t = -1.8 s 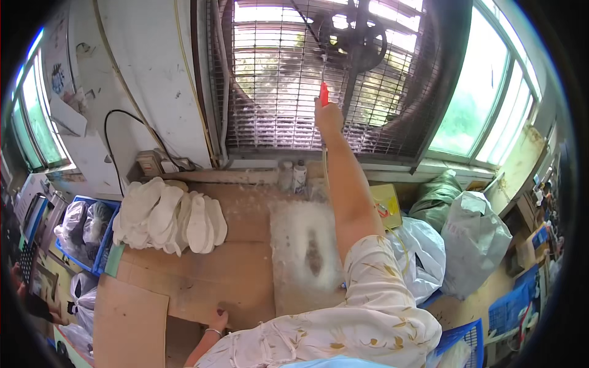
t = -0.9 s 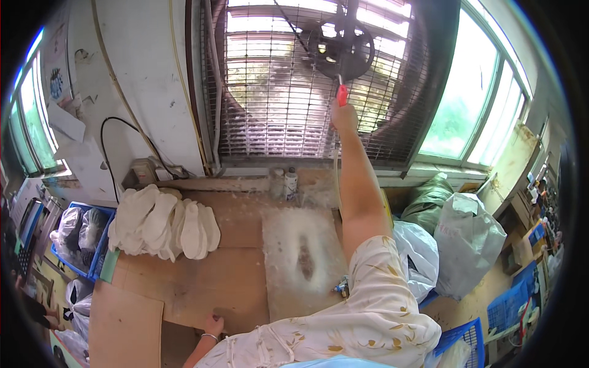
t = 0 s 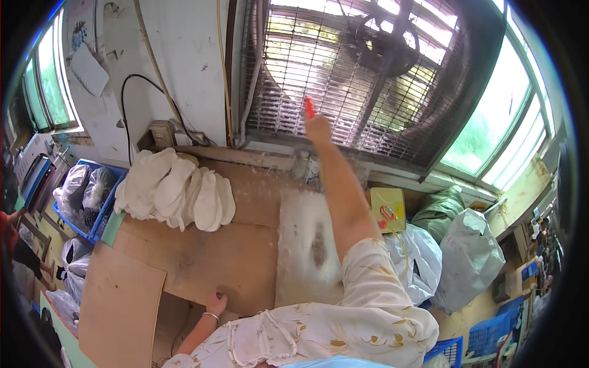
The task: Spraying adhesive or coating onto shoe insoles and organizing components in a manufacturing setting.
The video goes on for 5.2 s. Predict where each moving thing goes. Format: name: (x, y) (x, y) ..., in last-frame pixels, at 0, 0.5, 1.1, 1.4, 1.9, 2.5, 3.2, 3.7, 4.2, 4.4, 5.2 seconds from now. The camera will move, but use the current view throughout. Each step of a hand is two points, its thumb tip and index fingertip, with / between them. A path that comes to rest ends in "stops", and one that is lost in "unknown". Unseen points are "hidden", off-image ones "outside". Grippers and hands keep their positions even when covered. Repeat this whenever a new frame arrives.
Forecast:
red air blow gun: (309, 109) (281, 134) (318, 144) (330, 149) (337, 144) (353, 156) (330, 151) (366, 156) (365, 168) (377, 167) (389, 169)
left hand: (225, 297)/(221, 294) (225, 298)/(221, 295) (226, 300)/(221, 297) (225, 300)/(221, 297) (225, 300)/(221, 296) (254, 297)/(248, 290) (266, 300)/(257, 293) (268, 302)/(259, 294) (276, 300)/(265, 293) (276, 300)/(264, 293) (273, 303)/(264, 301)
right hand: (308, 113)/(316, 123) (284, 138)/(292, 147) (300, 143)/(303, 153) (318, 150)/(321, 160) (330, 147)/(335, 158) (346, 152)/(349, 161) (328, 146)/(333, 155) (357, 157)/(357, 168) (357, 170)/(359, 180) (366, 168)/(366, 178) (379, 169)/(376, 180)

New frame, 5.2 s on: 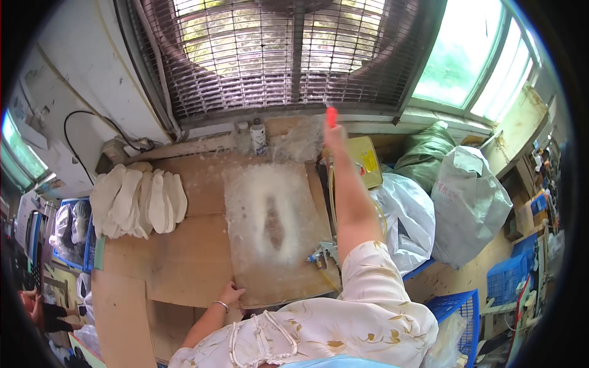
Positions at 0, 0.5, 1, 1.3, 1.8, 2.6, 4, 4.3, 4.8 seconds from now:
red air blow gun: (331, 118) (278, 122) (255, 124) (245, 129) (243, 126) (211, 116) (294, 113) (315, 200) (317, 221)
left hand: (244, 292)/(236, 291) (237, 293)/(231, 292) (224, 293)/(220, 291) (213, 291)/(211, 291) (215, 290)/(212, 290) (219, 292)/(213, 289) (215, 300)/(207, 293) (236, 302)/(227, 298) (235, 294)/(231, 296)
right hand: (317, 121)/(319, 134) (270, 129)/(276, 136) (248, 130)/(255, 139) (244, 134)/(253, 141) (234, 133)/(244, 140) (202, 126)/(214, 130) (293, 115)/(306, 123) (315, 209)/(324, 211) (309, 229)/(319, 232)

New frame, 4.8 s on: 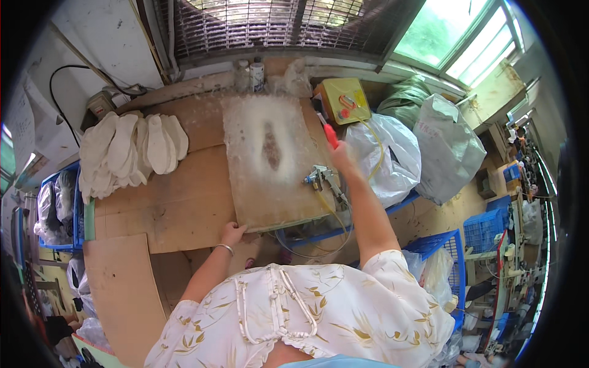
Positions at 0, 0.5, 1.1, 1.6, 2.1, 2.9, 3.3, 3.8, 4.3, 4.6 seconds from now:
red air blow gun: (330, 136) (270, 129) (290, 132) (333, 224) (443, 246) (469, 211) (496, 227) (501, 203) (500, 212) (506, 218)
left hand: (246, 226)/(242, 230) (247, 224)/(245, 228) (245, 223)/(245, 228) (241, 224)/(241, 229) (209, 218)/(205, 221) (380, 171)/(380, 166) (445, 189)/(444, 186) (490, 213)/(493, 212) (491, 208)/(492, 205) (477, 187)/(474, 184)
right hand: (325, 143)/(332, 147) (265, 144)/(276, 149) (284, 144)/(294, 149) (332, 229)/(340, 233) (434, 242)/(429, 246) (467, 215)/(468, 213) (493, 230)/(493, 228) (499, 209)/(498, 207) (498, 211)/(500, 209) (503, 215)/(506, 215)

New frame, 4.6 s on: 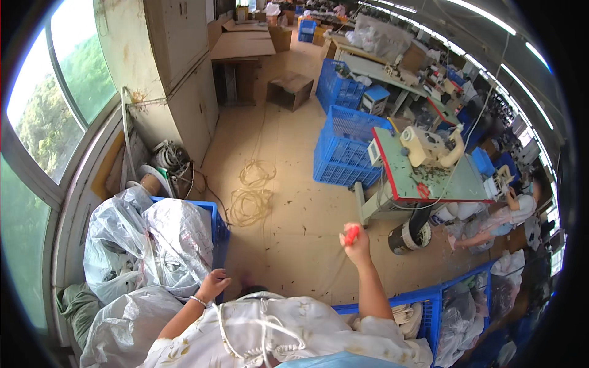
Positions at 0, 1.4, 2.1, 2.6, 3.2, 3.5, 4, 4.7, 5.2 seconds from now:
red air blow gun: (352, 236) (295, 77) (275, 76) (266, 107) (270, 114) (257, 100) (270, 81) (285, 68) (290, 66)
coiled translucent air hose: (251, 195) (251, 195) (251, 195) (251, 195) (279, 117) (277, 108) (284, 85) (296, 70) (295, 66)
open cardboard box: (290, 90) (290, 90) (290, 90) (290, 90) (290, 90) (290, 90) (289, 77) (300, 70) (300, 70)
left hand: (230, 280)/(225, 272) (220, 155)/(217, 155) (281, 79)/(282, 81) (273, 107)/(272, 112) (275, 118)/(274, 120) (271, 108)/(271, 109) (279, 84)/(279, 86) (298, 71)/(298, 74) (302, 64)/(300, 64)
right hand: (339, 237)/(346, 232) (296, 80)/(300, 74) (275, 76)/(276, 79) (312, 111)/(320, 110) (289, 117)/(291, 119) (289, 99)/(297, 102) (301, 85)/(302, 86) (323, 77)/(326, 77) (299, 70)/(298, 70)

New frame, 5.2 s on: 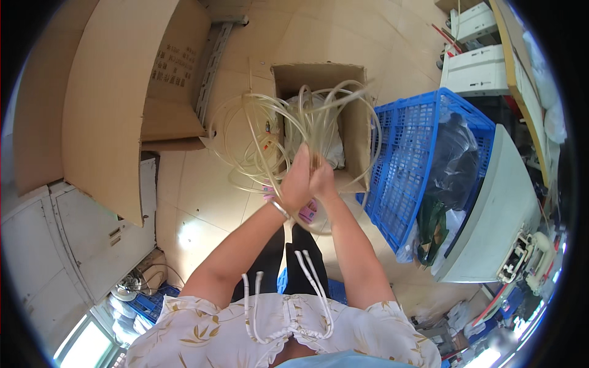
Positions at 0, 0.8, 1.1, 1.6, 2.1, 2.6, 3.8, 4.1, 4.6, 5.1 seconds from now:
red air blow gun: (267, 146) (252, 132) (250, 92) (277, 107) (269, 42) (304, 71) (373, 74) (385, 103) (371, 116) (364, 102)
coiled translucent air hose: (294, 138) (290, 121) (301, 126) (316, 116) (331, 115) (331, 119) (335, 115) (331, 117) (330, 126) (338, 87)
open cardboard box: (321, 127) (321, 127) (321, 127) (321, 127) (321, 127) (321, 127) (321, 127) (329, 133) (334, 143) (328, 108)
left hand: (316, 168)/(312, 151) (193, 161)/(210, 163) (250, 190)/(265, 184) (288, 154)/(307, 156) (272, 53)/(279, 51) (328, 142)/(327, 126) (319, 137)/(310, 113) (316, 162)/(316, 147) (319, 154)/(305, 136) (297, 139)/(292, 139)
right hand: (300, 169)/(306, 156) (335, 144)/(337, 138) (321, 140)/(342, 125) (405, 124)/(377, 104) (442, 260)/(432, 249) (403, 290)/(400, 284) (414, 200)/(414, 205) (366, 141)/(366, 142) (351, 139)/(358, 132) (351, 169)/(346, 174)

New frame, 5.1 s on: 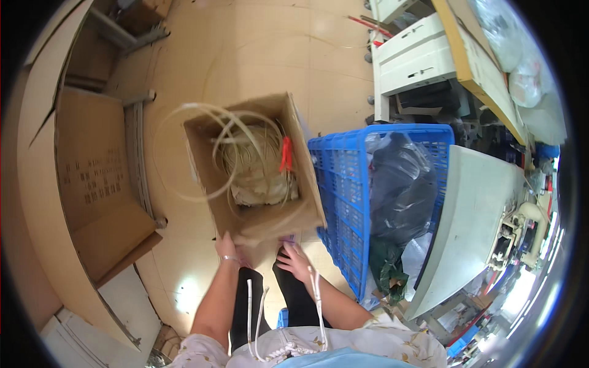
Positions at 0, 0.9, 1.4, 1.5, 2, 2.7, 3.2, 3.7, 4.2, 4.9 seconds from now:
red air blow gun: (286, 155) (308, 22) (384, 49) (381, 49) (381, 49) hidden hidden hidden hidden hidden
coiled translucent air hose: (248, 158) (278, 13) (375, 27) (375, 24) hidden hidden hidden hidden hidden hidden
open cardboard box: (255, 168) (288, 28) (371, 48) (365, 47) (365, 47) hidden hidden hidden hidden hidden
left hand: (228, 229)/(226, 227) (181, 230)/(183, 228) (201, 222)/(202, 220) (203, 232)/(204, 230) (230, 325)/(231, 316) outside outside outside outside outside
right hand: (288, 243)/(288, 242) (302, 42)/(301, 44) (377, 65)/(374, 70) (362, 70)/(357, 74) (305, 164)/(304, 164) (184, 308)/(186, 300) (172, 367)/(170, 363) outside outside outside

